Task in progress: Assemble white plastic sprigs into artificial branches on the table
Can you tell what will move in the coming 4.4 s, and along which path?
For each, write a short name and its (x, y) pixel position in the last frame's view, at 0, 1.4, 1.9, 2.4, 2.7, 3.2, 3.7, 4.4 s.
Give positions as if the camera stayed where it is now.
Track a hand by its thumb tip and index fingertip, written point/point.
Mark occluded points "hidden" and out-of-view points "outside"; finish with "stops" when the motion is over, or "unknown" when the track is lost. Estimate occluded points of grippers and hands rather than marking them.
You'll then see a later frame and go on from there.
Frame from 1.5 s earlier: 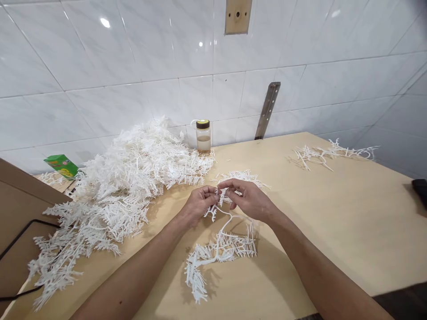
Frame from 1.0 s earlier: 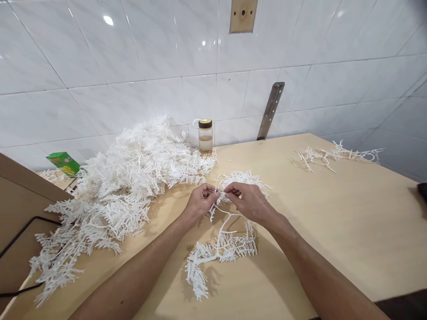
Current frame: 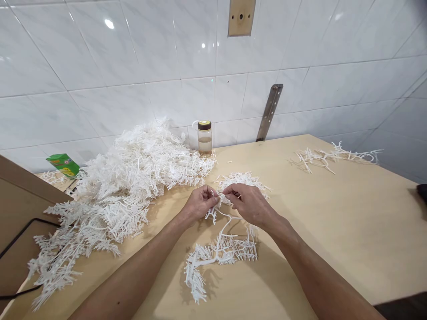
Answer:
left hand: (224, 199)/(219, 197) (224, 198)/(217, 207) (225, 198)/(216, 205) (223, 195)/(218, 203) (222, 193)/(218, 201) (223, 192)/(219, 200) (222, 191)/(217, 200) (226, 196)/(222, 203)
right hand: (229, 194)/(223, 196) (227, 197)/(223, 202) (227, 198)/(225, 203) (229, 194)/(228, 197) (239, 182)/(239, 181) (227, 192)/(227, 193) (224, 193)/(222, 194) (226, 196)/(224, 200)

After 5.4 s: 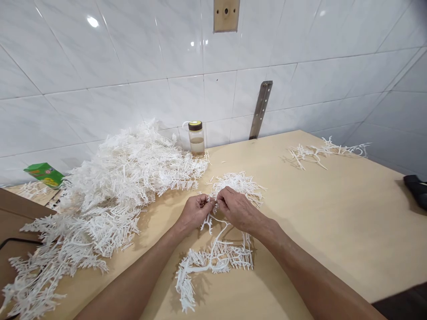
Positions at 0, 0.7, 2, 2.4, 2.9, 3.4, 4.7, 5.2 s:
right hand: (222, 199)/(220, 204) (225, 195)/(224, 199) (219, 199)/(218, 204) (220, 198)/(219, 202) (233, 188)/(232, 192) (225, 191)/(223, 194) (219, 202)/(216, 206) (222, 200)/(221, 205)

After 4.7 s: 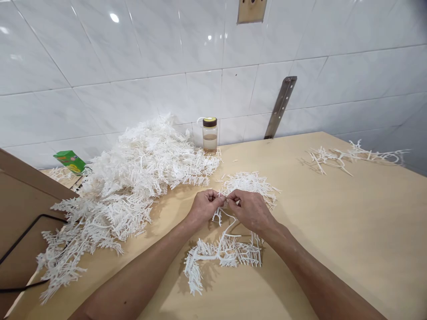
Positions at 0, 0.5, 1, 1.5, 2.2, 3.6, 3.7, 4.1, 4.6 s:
white plastic branch with sprigs: (221, 244) (221, 243) (220, 238) (215, 237) (215, 238) (213, 239) (210, 238) (214, 235) (213, 236)
left hand: (228, 197)/(222, 203) (224, 196)/(219, 203) (223, 192)/(220, 196) (223, 193)/(220, 194) (225, 195)/(219, 193) (225, 194)/(218, 200) (223, 193)/(216, 197) (224, 192)/(219, 195) (224, 192)/(219, 194)
right hand: (230, 200)/(227, 203) (233, 198)/(232, 203) (241, 186)/(238, 183) (226, 199)/(223, 198) (227, 199)/(225, 201) (224, 202)/(223, 209) (221, 202)/(221, 209) (241, 189)/(238, 185) (225, 198)/(223, 202)

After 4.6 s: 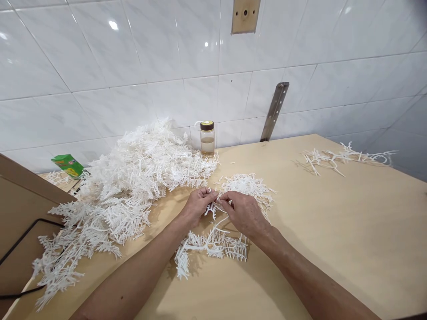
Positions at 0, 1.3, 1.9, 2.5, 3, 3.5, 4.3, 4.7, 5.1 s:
white plastic branch with sprigs: (211, 237) (214, 221) (217, 212) (222, 213) (202, 199) (213, 199) (212, 200) (209, 202) (208, 205)
left hand: (222, 194)/(217, 196) (205, 182)/(205, 186) (210, 186)/(223, 190) (226, 200)/(227, 208) (206, 180)/(208, 187) (209, 182)/(213, 189) (212, 186)/(211, 190) (212, 192)/(206, 196) (208, 198)/(200, 196)
right hand: (223, 200)/(221, 204) (248, 181)/(246, 195) (240, 185)/(241, 193) (235, 187)/(233, 187) (256, 241)/(253, 249) (243, 195)/(240, 196) (234, 197)/(239, 202) (228, 203)/(232, 205) (223, 202)/(228, 205)

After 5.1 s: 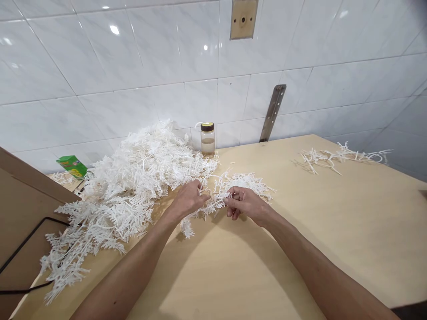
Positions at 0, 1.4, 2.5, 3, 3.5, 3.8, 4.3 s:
white plastic branch with sprigs: (209, 203) (213, 203) (216, 201) (219, 200) (218, 203) stops
left hand: (209, 196)/(202, 194) (226, 196)/(219, 203) (221, 192)/(217, 196) (223, 194)/(222, 195) (226, 195)/(219, 197) (228, 195)/(221, 200) (230, 199)/(223, 206)
right hand: (224, 200)/(229, 202) (224, 198)/(231, 204) (222, 201)/(228, 204) (229, 188)/(228, 201) (226, 193)/(228, 193) (229, 198)/(228, 193) (233, 192)/(228, 188)

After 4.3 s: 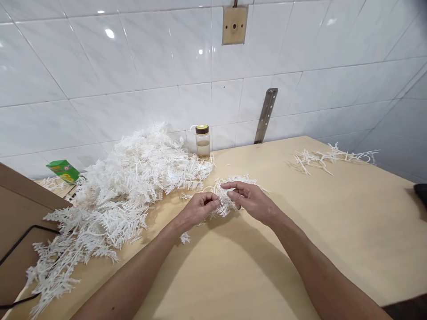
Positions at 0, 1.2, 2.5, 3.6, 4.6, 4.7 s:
left hand: (225, 202)/(218, 209) (222, 205)/(217, 211) (221, 201)/(217, 207) (220, 202)/(215, 209) (218, 202)/(215, 207) (216, 203)/(215, 208)
right hand: (228, 195)/(222, 191) (225, 202)/(225, 206) (228, 194)/(224, 192) (238, 191)/(237, 193) (224, 203)/(222, 208) (225, 205)/(223, 208)

